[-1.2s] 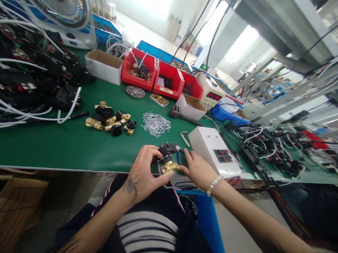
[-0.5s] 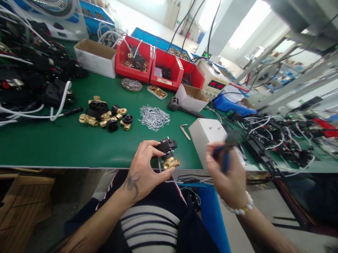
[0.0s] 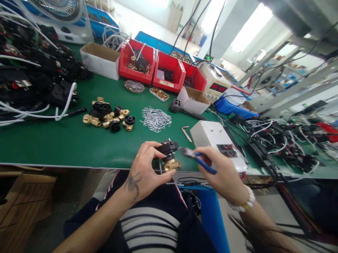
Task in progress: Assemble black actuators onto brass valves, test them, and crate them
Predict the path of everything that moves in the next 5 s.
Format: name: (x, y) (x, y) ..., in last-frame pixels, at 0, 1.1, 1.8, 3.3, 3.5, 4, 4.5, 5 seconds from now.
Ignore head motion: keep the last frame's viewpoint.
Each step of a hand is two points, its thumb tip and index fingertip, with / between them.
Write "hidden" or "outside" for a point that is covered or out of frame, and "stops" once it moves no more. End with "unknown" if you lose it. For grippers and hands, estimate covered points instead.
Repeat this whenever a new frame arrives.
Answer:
blue-handled cutting pliers: (196, 157) (218, 149) (212, 150) (197, 155) (196, 151) (183, 152) (185, 152) (186, 151)
black actuator with brass valve attached: (168, 155) (169, 153) (169, 153) (169, 153) (168, 154) (165, 152) (184, 163) (188, 166)
left hand: (171, 166)/(163, 158) (169, 166)/(162, 156) (170, 166)/(162, 157) (170, 167)/(162, 158) (170, 167)/(161, 157) (168, 167)/(157, 152) (183, 174)/(182, 165) (178, 171)/(182, 170)
right hand: (200, 159)/(194, 155) (204, 151)/(201, 147) (204, 153)/(199, 149) (198, 157)/(191, 154) (199, 155)/(192, 151) (179, 155)/(186, 145) (192, 166)/(187, 140) (196, 166)/(194, 148)

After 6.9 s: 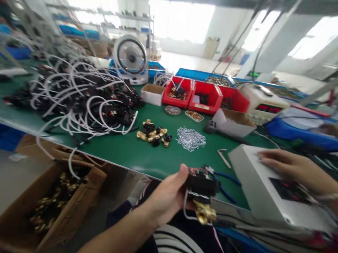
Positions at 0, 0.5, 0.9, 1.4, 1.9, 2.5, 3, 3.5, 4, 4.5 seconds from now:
black actuator with brass valve attached: (202, 192) (215, 199) (217, 202) (219, 202) (212, 197) (214, 197) (215, 194) (214, 192) (206, 184) (206, 188)
left hand: (189, 165)/(206, 178) (200, 167)/(216, 178) (201, 170)/(215, 181) (206, 175)/(213, 180) (233, 217)/(210, 174) (215, 184)/(212, 177) (209, 178)/(213, 178) (206, 176)/(214, 175) (192, 169)/(205, 170) (191, 172)/(211, 181)

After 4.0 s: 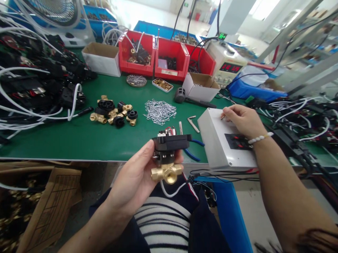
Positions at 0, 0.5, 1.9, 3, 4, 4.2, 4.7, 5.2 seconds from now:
black actuator with brass valve attached: (171, 151) (170, 156) (170, 156) (169, 153) (145, 164) (143, 167) (144, 170) (172, 154)
left hand: (155, 140)/(169, 138) (155, 143)/(174, 147) (158, 143)/(170, 152) (153, 142)/(170, 144) (156, 144)/(166, 153) (151, 149)/(170, 154) (147, 154)/(172, 161) (158, 142)/(170, 138)
right hand: (218, 106)/(222, 117) (224, 102)/(222, 116) (217, 115)/(221, 117) (217, 117)/(220, 117) (217, 117)/(219, 116) stops

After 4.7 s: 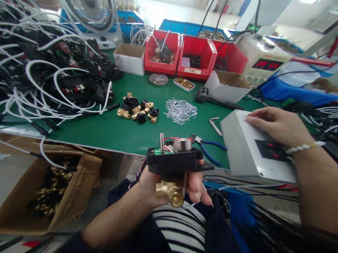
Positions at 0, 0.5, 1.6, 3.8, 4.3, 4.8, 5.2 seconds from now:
black actuator with brass valve attached: (175, 167) (198, 156) (199, 154) hidden hidden hidden hidden
white test cable with black connector: hidden hidden hidden (271, 165) (271, 165) (271, 165) (310, 166)
left hand: (181, 152)/(202, 162) (185, 141)/(196, 138) (191, 138)/(202, 139) unknown
right hand: (246, 121)/(249, 120) (246, 118)/(249, 119) (204, 188)/(195, 182) outside (252, 252)/(255, 250) (234, 194)/(232, 192) (212, 172)/(209, 170)

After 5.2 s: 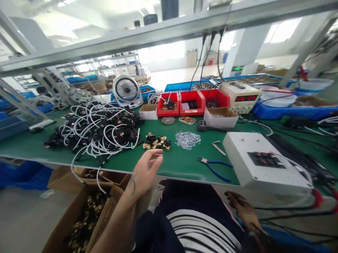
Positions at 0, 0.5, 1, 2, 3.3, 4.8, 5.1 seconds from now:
black actuator with white cable: hidden hidden (137, 153) (178, 163) (179, 158) (190, 188) (197, 194)
white test cable with black connector: (304, 172) (262, 213) (277, 217) (265, 215) (279, 207) (264, 198) (264, 198)
left hand: (160, 155)/(161, 152) (135, 126)/(135, 128) (153, 110)/(154, 117) (201, 200)/(203, 196) (189, 165)/(182, 154) (200, 215)/(189, 170) (198, 223)/(191, 173)
right hand: (228, 193)/(227, 194) (226, 196)/(219, 191) (220, 195)/(210, 176) (219, 201)/(213, 187) (218, 214)/(217, 225) (242, 153)/(225, 142) (204, 228)/(209, 175)

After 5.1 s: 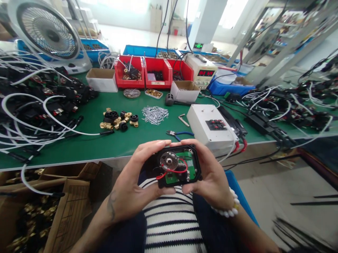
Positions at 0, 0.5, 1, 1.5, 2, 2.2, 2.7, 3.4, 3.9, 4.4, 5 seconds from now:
black actuator with white cable: (175, 167) (167, 176) (163, 171) (167, 164) (165, 163) (166, 157) (162, 158) (149, 138) (147, 136) stops
brass valve with black round mount: (123, 126) (123, 126) (123, 126) (123, 126) (123, 126) (123, 126) (123, 126) (123, 126) (121, 125) (153, 156) (157, 160)
left hand: (174, 190)/(165, 144) (160, 167)/(163, 172) (143, 162)/(151, 154) (153, 165)/(153, 162) (157, 163)/(157, 159) (167, 166)/(158, 152) (158, 151)/(154, 154) (146, 134)/(146, 136) (131, 129)/(126, 125) (156, 164)/(155, 145) (167, 168)/(164, 147)
right hand: (180, 195)/(184, 142) (165, 208)/(170, 153) (175, 200)/(180, 147) (180, 190)/(184, 143) (181, 182)/(179, 147) (193, 158)/(174, 143) (189, 156)/(177, 148) (177, 147)/(180, 137) (166, 156)/(164, 154) (173, 156)/(157, 158) (168, 167)/(165, 149)

